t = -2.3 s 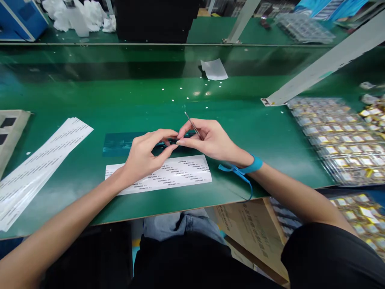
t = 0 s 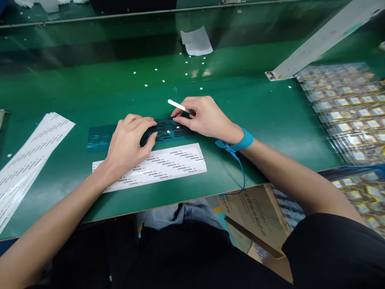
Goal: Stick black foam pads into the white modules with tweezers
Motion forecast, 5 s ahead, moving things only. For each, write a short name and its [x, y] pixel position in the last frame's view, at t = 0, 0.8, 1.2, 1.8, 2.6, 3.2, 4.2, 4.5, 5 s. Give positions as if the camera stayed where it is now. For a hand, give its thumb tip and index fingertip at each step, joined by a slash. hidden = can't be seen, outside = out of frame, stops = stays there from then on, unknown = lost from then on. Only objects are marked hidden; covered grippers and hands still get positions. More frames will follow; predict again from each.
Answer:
metal tweezers: [182, 108] [178, 110] [196, 109] [200, 110] [199, 112] [171, 119] [191, 106] [188, 111] [191, 125]
left hand: [154, 132]/[157, 126] [160, 139]/[157, 120] [156, 143]/[158, 121] [160, 142]/[163, 128] [160, 141]/[164, 127] [161, 140]/[166, 132] [160, 140]/[166, 133] [159, 139]/[165, 131] [177, 123]/[178, 124]
right hand: [175, 119]/[172, 120] [175, 118]/[174, 119] [186, 111]/[183, 118] [190, 111]/[197, 122] [186, 116]/[187, 122] [171, 121]/[172, 123] [170, 120]/[175, 120] [170, 122]/[173, 124] [179, 121]/[174, 129]

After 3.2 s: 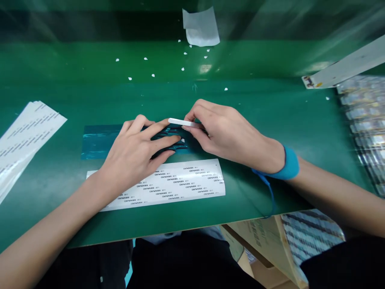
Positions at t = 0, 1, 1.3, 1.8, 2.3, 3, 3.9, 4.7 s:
metal tweezers: [186, 124] [220, 113] [214, 118] [218, 138] [213, 140] [204, 119] [195, 119] [232, 127]
black foam pad: hidden [192, 126] [189, 128] [199, 131] [195, 131] hidden hidden hidden
black foam pad: hidden hidden hidden hidden hidden hidden [175, 124] [199, 119]
left hand: [172, 149]/[178, 139] [171, 149]/[178, 140] [170, 148]/[177, 137] [202, 136]/[205, 138] [191, 131]/[196, 140] [173, 126]/[178, 131] [165, 123]/[175, 125] [194, 121]/[202, 118]
right hand: [186, 126]/[186, 128] [190, 128]/[193, 126] [188, 130]/[190, 131] [204, 133]/[194, 141] [209, 126]/[191, 124] [189, 126]/[188, 129] [195, 127]/[191, 131] [209, 119]/[202, 120]

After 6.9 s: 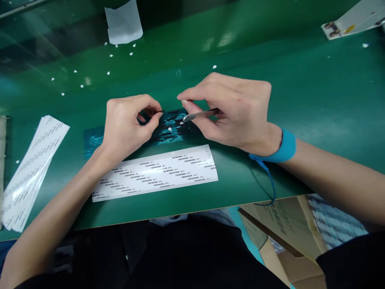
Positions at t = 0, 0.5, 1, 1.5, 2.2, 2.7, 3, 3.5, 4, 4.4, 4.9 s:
metal tweezers: [201, 115] [206, 98] [202, 91] [200, 92] [202, 91] [187, 112] [187, 113] [189, 106] [198, 111] [195, 98] [194, 101]
black foam pad: [163, 112] [173, 105] [179, 113] hidden hidden hidden hidden hidden hidden hidden hidden
black foam pad: hidden hidden hidden hidden hidden hidden hidden [157, 112] [172, 118] [179, 118] [174, 124]
left hand: [159, 114]/[167, 116] [184, 105]/[171, 115] [175, 116]/[181, 116] [154, 112]/[158, 117] [149, 118]/[157, 116] [156, 116]/[159, 121] [155, 114]/[155, 119] [155, 110]/[156, 116] [168, 118]/[170, 123] [166, 125]/[190, 131] [172, 126]/[184, 137]
right hand: [192, 104]/[180, 110] [171, 117]/[171, 125] [180, 117]/[186, 130] [178, 104]/[184, 123] [181, 103]/[190, 124] [181, 118]/[174, 118] [181, 120]/[176, 119] [184, 109]/[176, 114] [173, 123]/[176, 125] [172, 123]/[179, 126] [171, 125]/[180, 131]

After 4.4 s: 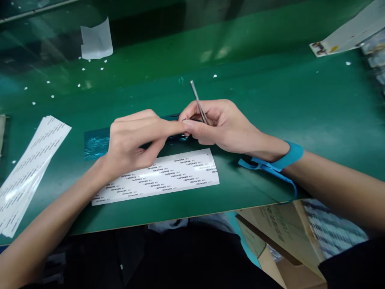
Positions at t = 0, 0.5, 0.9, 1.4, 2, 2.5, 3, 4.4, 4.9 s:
metal tweezers: [200, 104] [198, 107] [204, 95] [203, 98] [192, 115] [176, 137] [206, 109] [180, 129] [177, 128]
black foam pad: [183, 122] [179, 128] hidden hidden hidden hidden hidden hidden hidden
black foam pad: hidden hidden hidden hidden hidden [161, 119] [176, 124] [164, 124] hidden
left hand: [171, 129]/[194, 135] [176, 130]/[188, 141] [158, 117]/[164, 122] [157, 120]/[165, 121] [160, 124]/[164, 127] [154, 117]/[156, 123] [176, 123]/[174, 129] [161, 121]/[165, 127] [147, 122]/[156, 120]
right hand: [178, 127]/[183, 130] [177, 128]/[183, 135] [174, 117]/[187, 124] [175, 120]/[187, 125] [175, 127]/[177, 130] [180, 135]/[168, 132] [173, 125]/[182, 127] [180, 128]/[166, 126] [175, 131]/[166, 124]

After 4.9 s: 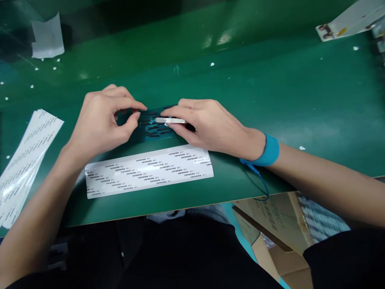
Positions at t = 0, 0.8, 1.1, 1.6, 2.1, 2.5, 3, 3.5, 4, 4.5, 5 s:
metal tweezers: [172, 120] [170, 132] [177, 122] [193, 92] [186, 92] [190, 94] [190, 96] [172, 124] [172, 130] stops
black foam pad: hidden [142, 113] [147, 108] [169, 121] [170, 115] hidden hidden hidden hidden hidden hidden
left hand: [140, 115]/[149, 112] [141, 114]/[137, 115] [155, 103]/[145, 112] [167, 123]/[170, 121] [166, 124]/[176, 135] [143, 114]/[150, 121] [147, 116]/[150, 118] [149, 121]/[151, 126] [143, 118]/[150, 123] [137, 113]/[140, 120] [142, 119]/[146, 122]
right hand: [169, 123]/[161, 117] [173, 129]/[155, 121] [171, 122]/[160, 115] [163, 116]/[175, 120] [163, 114]/[179, 128] [162, 111]/[178, 126] [163, 113]/[180, 128] [168, 128]/[157, 124] stops

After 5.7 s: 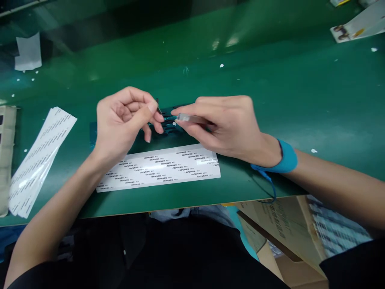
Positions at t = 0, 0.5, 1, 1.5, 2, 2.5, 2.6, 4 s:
metal tweezers: [194, 119] [206, 114] [198, 103] [190, 111] [201, 92] [184, 124] [184, 125] [189, 110]
black foam pad: [158, 105] [177, 122] [183, 130] [181, 136] hidden hidden hidden hidden
left hand: [164, 102]/[157, 112] [177, 117]/[172, 123] [173, 132]/[189, 140] [168, 132]/[175, 142] [146, 120]/[147, 128] [146, 122]/[143, 135] [150, 121]/[148, 131] [171, 121]/[180, 126]
right hand: [180, 122]/[170, 119] [172, 126]/[182, 131] [182, 131]/[194, 139] [175, 133]/[187, 150] [179, 101]/[187, 126] [185, 126]/[170, 126] [185, 126]/[171, 126] [177, 125]/[184, 143]

